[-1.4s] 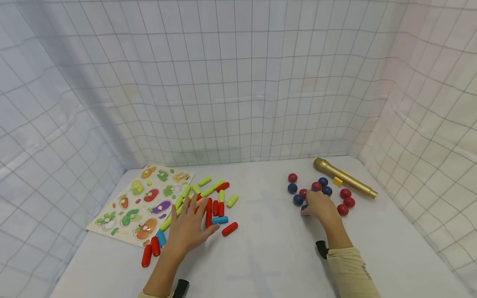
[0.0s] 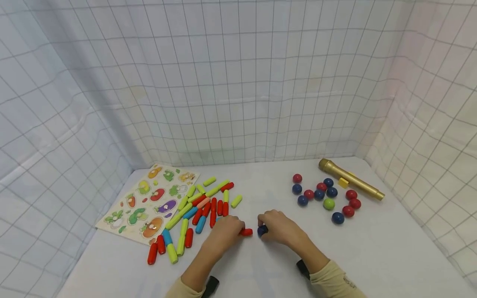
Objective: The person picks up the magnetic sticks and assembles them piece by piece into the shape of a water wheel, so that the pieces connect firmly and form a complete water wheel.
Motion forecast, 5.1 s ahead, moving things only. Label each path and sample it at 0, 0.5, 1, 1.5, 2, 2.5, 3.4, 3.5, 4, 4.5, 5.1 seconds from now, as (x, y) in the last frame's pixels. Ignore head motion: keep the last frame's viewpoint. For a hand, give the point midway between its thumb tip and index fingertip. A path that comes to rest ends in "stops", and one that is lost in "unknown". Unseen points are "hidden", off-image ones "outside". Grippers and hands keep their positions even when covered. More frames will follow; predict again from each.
red magnetic stick: (246, 233) (246, 236) (257, 247) (262, 248) (259, 248) (258, 248) (264, 248) (265, 248) (269, 243) (268, 246) (266, 249)
light blue magnetic stick: (223, 220) (223, 220) (224, 218) (229, 223) (243, 231) (249, 235) (250, 241) (250, 241) (254, 242) (252, 246) (250, 250)
red magnetic stick: (212, 219) (212, 219) (212, 219) (212, 219) (212, 219) (212, 219) (219, 222) (220, 223) (224, 224) (240, 234) (243, 235)
left hand: (235, 234) (237, 237) (216, 220) (219, 226) (233, 234) (238, 238) (206, 213) (206, 214) (218, 226) (234, 236) (235, 236)

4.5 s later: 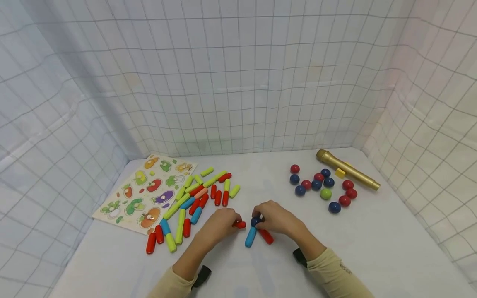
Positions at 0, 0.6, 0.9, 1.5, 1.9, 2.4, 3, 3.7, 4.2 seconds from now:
light blue magnetic stick: (250, 237) (248, 240) (249, 242) (256, 237) (258, 238) (258, 239) (261, 241) (260, 241) (268, 236)
red magnetic stick: (239, 224) (242, 226) (242, 227) (244, 226) (244, 227) (244, 227) (245, 239) (244, 241) (254, 243)
red magnetic stick: (186, 228) (186, 228) (186, 228) (186, 228) (189, 235) (208, 229) (232, 221) (240, 227) (240, 235)
left hand: (233, 226) (234, 227) (235, 228) (186, 220) (185, 221) (186, 219) (225, 224) (233, 229) (227, 224)

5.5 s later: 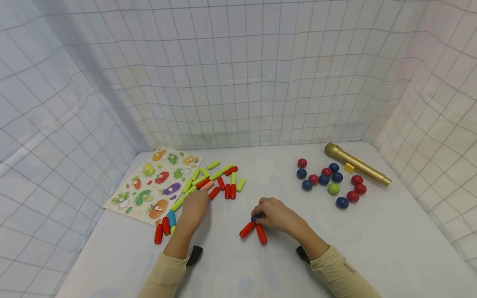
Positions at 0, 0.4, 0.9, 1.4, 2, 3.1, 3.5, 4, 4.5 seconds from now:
red magnetic stick: hidden hidden hidden hidden (256, 203) (247, 207) (245, 207) hidden hidden
red magnetic stick: (262, 234) (262, 235) (262, 234) (264, 233) (270, 232) hidden hidden hidden (267, 219)
red magnetic stick: (247, 229) (247, 232) (247, 232) (249, 234) (255, 234) (260, 234) stops
light blue magnetic stick: hidden (239, 217) (246, 219) (245, 221) (242, 224) (247, 233) (246, 234) (249, 236) (250, 235)
red magnetic stick: (200, 199) (200, 199) (200, 199) (200, 199) hidden (233, 212) (243, 219) hidden hidden
left hand: (203, 202) (232, 219) (238, 221) (232, 217) (200, 195) (227, 213) (236, 217) (244, 221) (247, 219)
right hand: (247, 220) (244, 220) (245, 220) (244, 221) (245, 221) (245, 221) (245, 220) (248, 222) (321, 191)

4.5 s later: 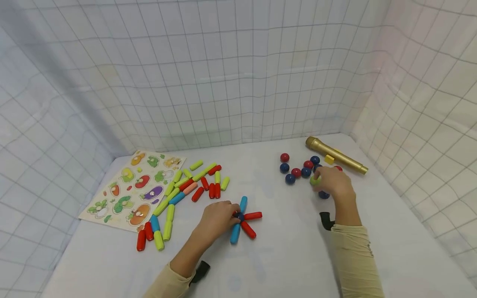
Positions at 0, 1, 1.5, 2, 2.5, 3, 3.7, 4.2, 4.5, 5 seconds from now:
red magnetic stick: hidden hidden hidden hidden (237, 201) (237, 201) (240, 201) (245, 205) (248, 208) (251, 215)
light blue magnetic stick: (243, 204) (238, 202) (239, 203) (245, 205) (249, 209) (249, 209) (250, 212) (251, 218) (250, 222) (245, 228)
red magnetic stick: (253, 216) (251, 210) (252, 211) (252, 218) (247, 225) (246, 226) (245, 227) (240, 230) (237, 232) (228, 232)
red magnetic stick: (248, 230) (251, 225) (252, 226) (244, 230) (234, 231) (233, 232) (232, 231) hidden hidden hidden
light blue magnetic stick: (236, 233) (239, 233) (239, 234) (231, 232) hidden hidden hidden hidden hidden (223, 202)
red magnetic stick: hidden hidden hidden hidden hidden hidden hidden (231, 200) (234, 201) (243, 203)
dark blue magnetic ball: (323, 194) (274, 201) (264, 203) (266, 220) (258, 236) (258, 237) (255, 240) (243, 246) (237, 249) (220, 246)
dark blue magnetic ball: (290, 179) (290, 179) (290, 179) (289, 179) (289, 179) (274, 196) (262, 207) (266, 218) (264, 227) (255, 242)
green magnetic ball: (315, 180) (315, 180) (315, 180) (315, 180) (315, 180) (315, 180) (315, 180) (315, 180) (305, 187) (287, 199)
right hand: (304, 184) (267, 204) (255, 207) (261, 196) (280, 182) (266, 199) (253, 211) (269, 195) (301, 174) (292, 189)

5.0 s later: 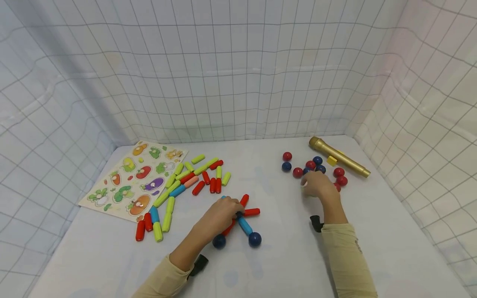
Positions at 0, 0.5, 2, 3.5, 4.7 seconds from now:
red magnetic stick: (252, 212) (252, 212) (249, 221) (247, 227) (237, 232)
light blue magnetic stick: (244, 225) (245, 225) (237, 229) (233, 231) hidden
light blue magnetic stick: (224, 198) (224, 198) (236, 198) (242, 201) (251, 208)
red magnetic stick: (244, 200) (243, 200) (250, 207) (252, 215) (250, 225)
dark blue magnetic ball: (219, 242) (219, 241) hidden (205, 215) (217, 198)
dark blue magnetic ball: (255, 239) (255, 239) (237, 246) (227, 246) hidden
green magnetic ball: (288, 198) (269, 209) (263, 228) (258, 239) (237, 249)
red magnetic ball: (338, 188) (338, 188) (332, 192) (266, 213) (263, 235)
red magnetic ball: (297, 173) (297, 173) (297, 173) (297, 173) (266, 199)
right hand: (294, 188) (260, 209) (321, 187) (263, 195) (257, 201)

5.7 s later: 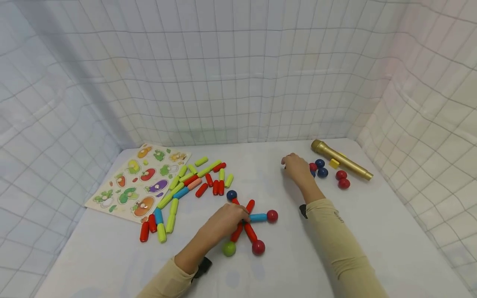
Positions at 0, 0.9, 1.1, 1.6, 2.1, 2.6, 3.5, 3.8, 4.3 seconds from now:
dark blue magnetic ball: (245, 220) hidden hidden (244, 218) (246, 218) (254, 214) stops
red magnetic stick: (237, 233) (234, 235) (234, 235) (236, 231) (243, 232) (254, 229) stops
light blue magnetic stick: hidden hidden hidden (230, 219) (235, 220) (243, 220) stops
red magnetic stick: (236, 202) hidden hidden (239, 205) (242, 204) (245, 205) stops
red magnetic stick: (250, 233) (250, 232) (250, 232) (250, 232) (258, 232) (269, 228) stops
dark blue magnetic ball: hidden (214, 218) (214, 218) (215, 220) (220, 223) (229, 227) (230, 227) (229, 222) (227, 221)
green magnetic ball: (229, 248) (227, 246) (227, 246) (226, 245) (237, 247) (253, 246) stops
red magnetic ball: (258, 248) (255, 248) (256, 248) (256, 248) (266, 245) (279, 237) stops
red magnetic ball: (272, 216) (272, 218) (273, 219) (273, 221) (280, 211) (283, 203) stops
red magnetic stick: (215, 188) (215, 188) (215, 188) (215, 188) (214, 184) (213, 181) (233, 212) (234, 208) (234, 208)
left hand: (238, 223) (244, 210) (244, 210) (223, 197) (211, 184) (210, 185) (226, 208) (227, 205) (213, 187)
right hand: (276, 166) (255, 195) (252, 197) (240, 206) (239, 220) (245, 216) stops

